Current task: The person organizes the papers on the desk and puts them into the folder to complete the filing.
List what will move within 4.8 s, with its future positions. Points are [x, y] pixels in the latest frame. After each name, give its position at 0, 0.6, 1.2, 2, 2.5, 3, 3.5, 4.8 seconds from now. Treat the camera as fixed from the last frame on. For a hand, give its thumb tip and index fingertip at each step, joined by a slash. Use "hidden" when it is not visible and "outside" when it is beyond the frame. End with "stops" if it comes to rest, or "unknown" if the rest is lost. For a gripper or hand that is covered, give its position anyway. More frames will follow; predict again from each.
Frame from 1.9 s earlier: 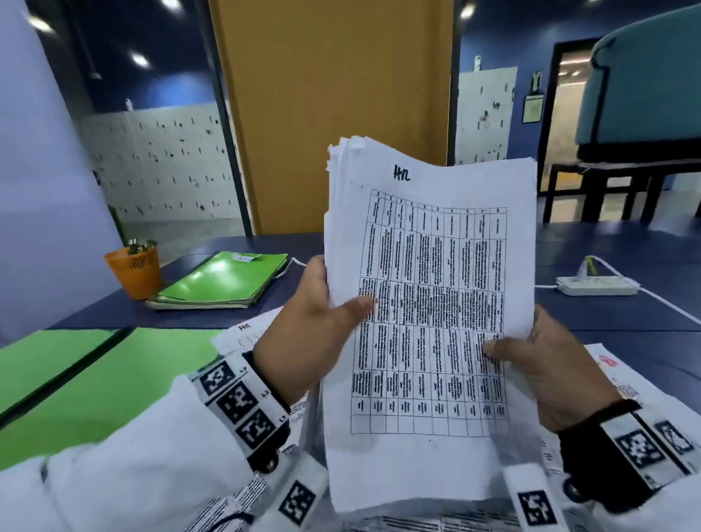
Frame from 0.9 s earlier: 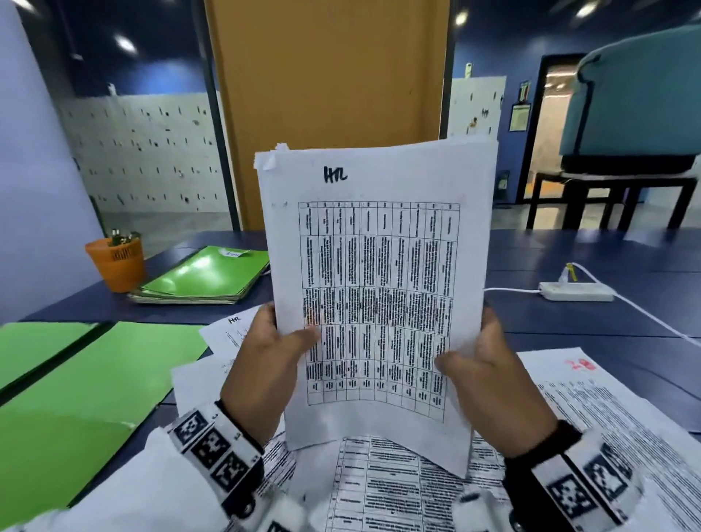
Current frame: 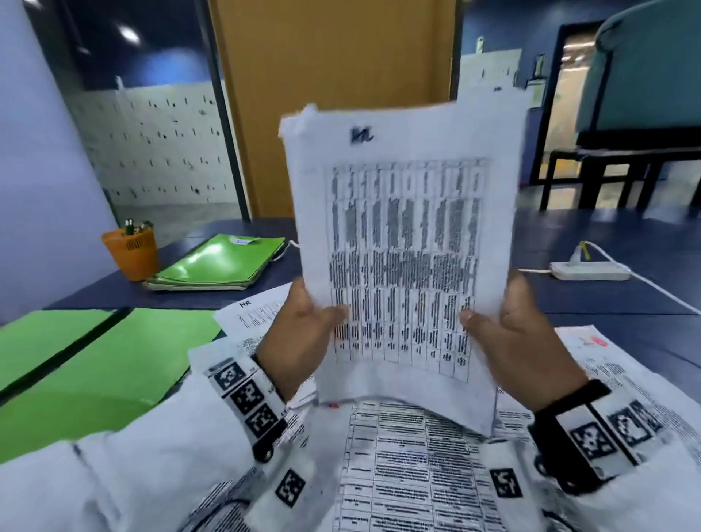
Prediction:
stack of printed papers: [403, 263] [396, 242] [411, 246] [596, 200] [582, 185] [498, 232] [470, 253] [408, 299]
printed sheet marked IT in red: [411, 472] [411, 472] [411, 472] [458, 492] [389, 381] [307, 355] [286, 329] hidden
left hand: [349, 309]/[341, 278] [336, 329]/[333, 297] [341, 300]/[342, 270] [424, 440]/[416, 385] [345, 322]/[339, 324] [279, 334]/[258, 326] [266, 292]/[259, 297] [335, 293]/[342, 266]
right hand: [460, 307]/[468, 282] [463, 331]/[457, 293] [471, 302]/[481, 276] [608, 253]/[623, 235] [618, 252]/[608, 227] [527, 280]/[539, 244] [504, 297]/[510, 262] [462, 322]/[458, 281]

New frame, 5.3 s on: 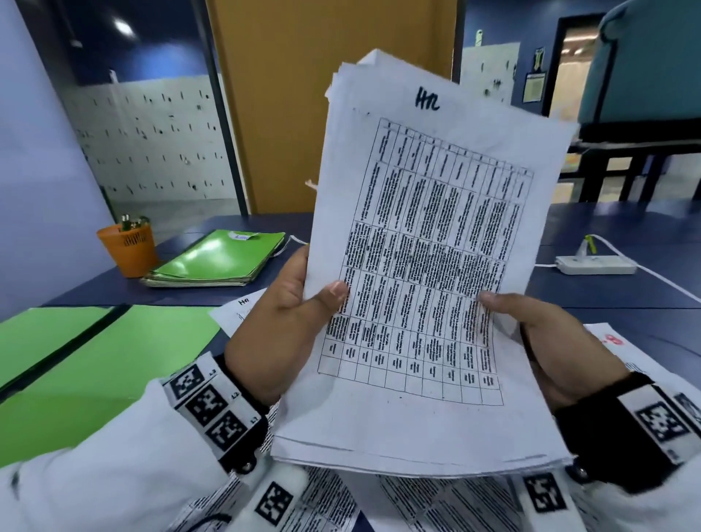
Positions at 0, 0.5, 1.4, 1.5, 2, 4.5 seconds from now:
stack of printed papers: [427, 274] [384, 379] [380, 287] [379, 284] [364, 271] [562, 217]
left hand: [342, 285]/[347, 248] [343, 384]/[323, 386] [298, 317]/[309, 278] [298, 309]/[306, 271] [305, 306]/[279, 274] outside/[406, 517]
right hand: [477, 298]/[458, 288] [438, 384]/[431, 388] [440, 315]/[421, 289] [436, 307]/[450, 278] [419, 316]/[447, 276] [604, 262]/[615, 257]

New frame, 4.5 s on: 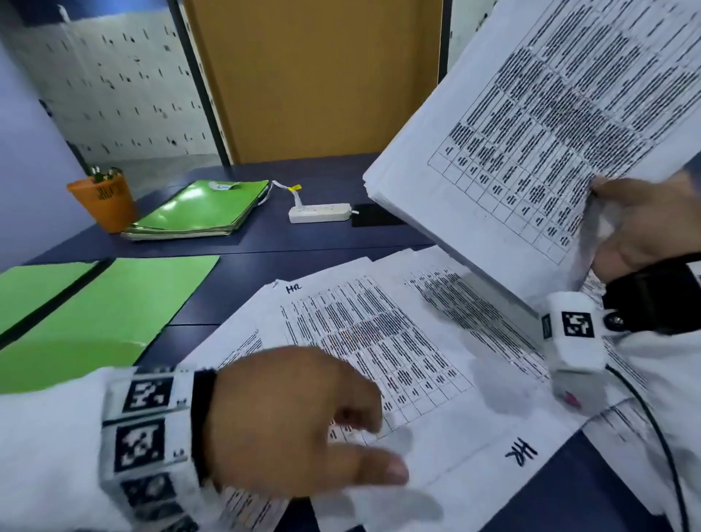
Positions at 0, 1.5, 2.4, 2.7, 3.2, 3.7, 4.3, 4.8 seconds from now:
stack of printed papers: [548, 132] [455, 156] [398, 216] [402, 158] [404, 193] [400, 209] [377, 211] [384, 194]
printed sheet marked HR in black: [356, 340] [291, 151] hidden hidden outside hidden hidden hidden
printed sheet with upside-down HR mark: [476, 439] [320, 334] hidden hidden hidden hidden hidden hidden
left hand: [408, 465]/[380, 420] [301, 181]/[304, 182] [325, 218]/[325, 169] [318, 195]/[302, 151] [303, 187]/[276, 139] [321, 246]/[316, 212] [319, 261]/[303, 222] [325, 297]/[322, 264]
right hand: [587, 179]/[598, 171] [503, 216]/[503, 201] [451, 218]/[453, 202] [473, 201]/[510, 136] [483, 182]/[503, 134] [475, 228]/[489, 199] [425, 247]/[442, 211] [426, 251]/[435, 227]

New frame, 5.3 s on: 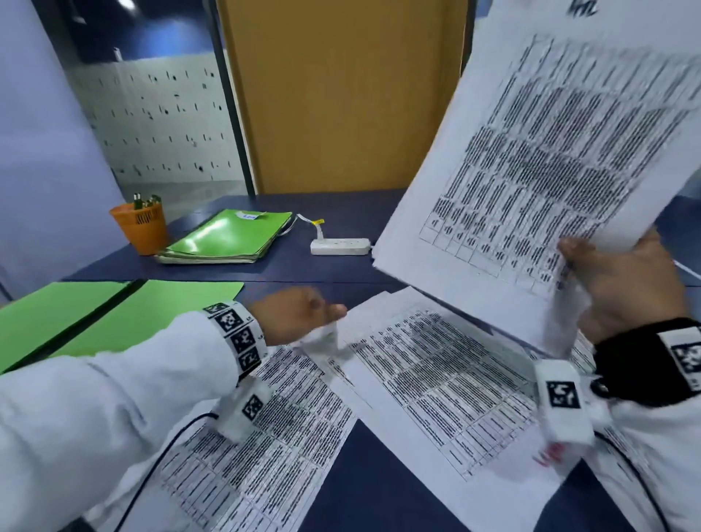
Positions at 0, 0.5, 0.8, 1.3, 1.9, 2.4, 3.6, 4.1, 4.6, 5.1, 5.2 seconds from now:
stack of printed papers: [542, 170] [556, 185] [476, 219] [416, 274] [423, 250] [417, 253] [413, 241] [412, 242] [407, 248] [401, 222] [395, 241]
printed sheets marked Admin in red: [444, 384] [436, 392] [391, 397] [301, 395] [377, 438] [310, 392] hidden hidden hidden hidden hidden
left hand: [352, 302]/[317, 323] [334, 325]/[328, 311] [313, 250]/[322, 252] [255, 159]/[337, 189] [350, 236]/[351, 215] [342, 214]/[347, 176] [340, 217]/[332, 184] [320, 206]/[322, 160] [343, 255]/[338, 223] [334, 278]/[323, 244] [341, 290]/[328, 260]
right hand: [551, 233]/[578, 209] [563, 241]/[588, 216] [512, 275]/[509, 243] [459, 304]/[456, 280] [465, 291]/[471, 260] [474, 295]/[476, 259] [473, 286]/[470, 247] [477, 275]/[476, 239] [476, 268]/[488, 215] [460, 283]/[463, 252] [451, 292]/[460, 266]

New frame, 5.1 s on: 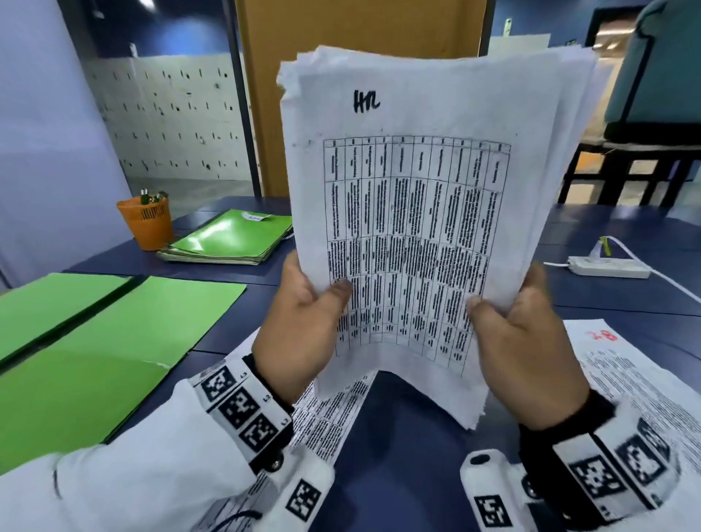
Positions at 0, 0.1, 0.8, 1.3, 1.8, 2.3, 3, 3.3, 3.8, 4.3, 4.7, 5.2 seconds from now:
stack of printed papers: [414, 236] [406, 255] [428, 230] [514, 215] [450, 249] [438, 264] [440, 245] [423, 271] [402, 260] [404, 263] [377, 278] [342, 263]
printed sheet marked H.R. 1: [323, 422] [323, 422] [323, 422] [269, 428] [259, 426] [298, 192] hidden hidden hidden hidden hidden hidden
printed sheet marked 28 in red: [630, 384] [630, 384] [630, 384] [630, 384] [630, 384] [630, 384] [630, 384] [630, 384] [630, 384] [630, 384] [630, 384] [625, 441]
left hand: [342, 289]/[333, 253] [348, 301]/[336, 269] [353, 280]/[344, 253] [258, 379]/[234, 355] [283, 334]/[264, 337] [314, 220]/[354, 237] [346, 244]/[344, 200] [340, 262]/[331, 215] [337, 260]/[318, 227] [331, 317]/[328, 294] [311, 314]/[324, 291] [288, 297]/[287, 289]
right hand: [472, 302]/[476, 271] [462, 310]/[473, 284] [481, 284]/[491, 260] [559, 260]/[592, 225] [498, 293]/[503, 253] [487, 303]/[490, 263] [504, 280]/[498, 262] [496, 298]/[482, 258] [457, 287]/[483, 254] [471, 313]/[472, 284] [454, 298]/[451, 274] [625, 376]/[643, 373]

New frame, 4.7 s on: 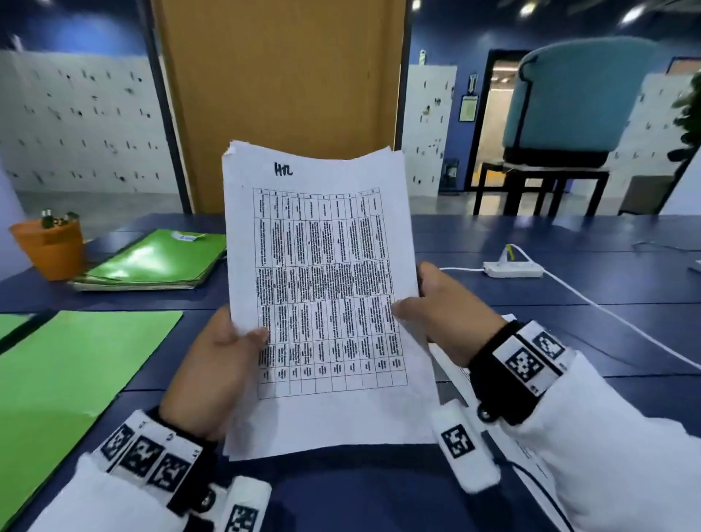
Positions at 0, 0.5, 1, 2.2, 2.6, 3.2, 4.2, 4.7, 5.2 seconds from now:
stack of printed papers: [323, 296] [288, 284] [259, 284] [308, 324] [335, 388] [335, 389] [306, 287] [282, 275] [292, 291]
printed sheet marked 28 in red: [504, 428] [534, 414] [482, 351] [317, 342] [341, 391] [332, 389] [296, 300] [264, 281] [277, 297]
left hand: [259, 337]/[271, 313] [234, 323]/[233, 315] [207, 326]/[210, 303] [252, 348]/[260, 327] [264, 382]/[276, 385] [266, 369]/[262, 382] [241, 314]/[229, 294] [226, 296]/[208, 296] [228, 333]/[220, 304]
right hand: [393, 310]/[389, 288] [529, 361]/[541, 356] [501, 320]/[509, 305] [353, 319]/[361, 318] [391, 373]/[374, 335] [367, 345]/[375, 345] [383, 287]/[383, 268] [361, 260]/[361, 243] [372, 305]/[364, 283]

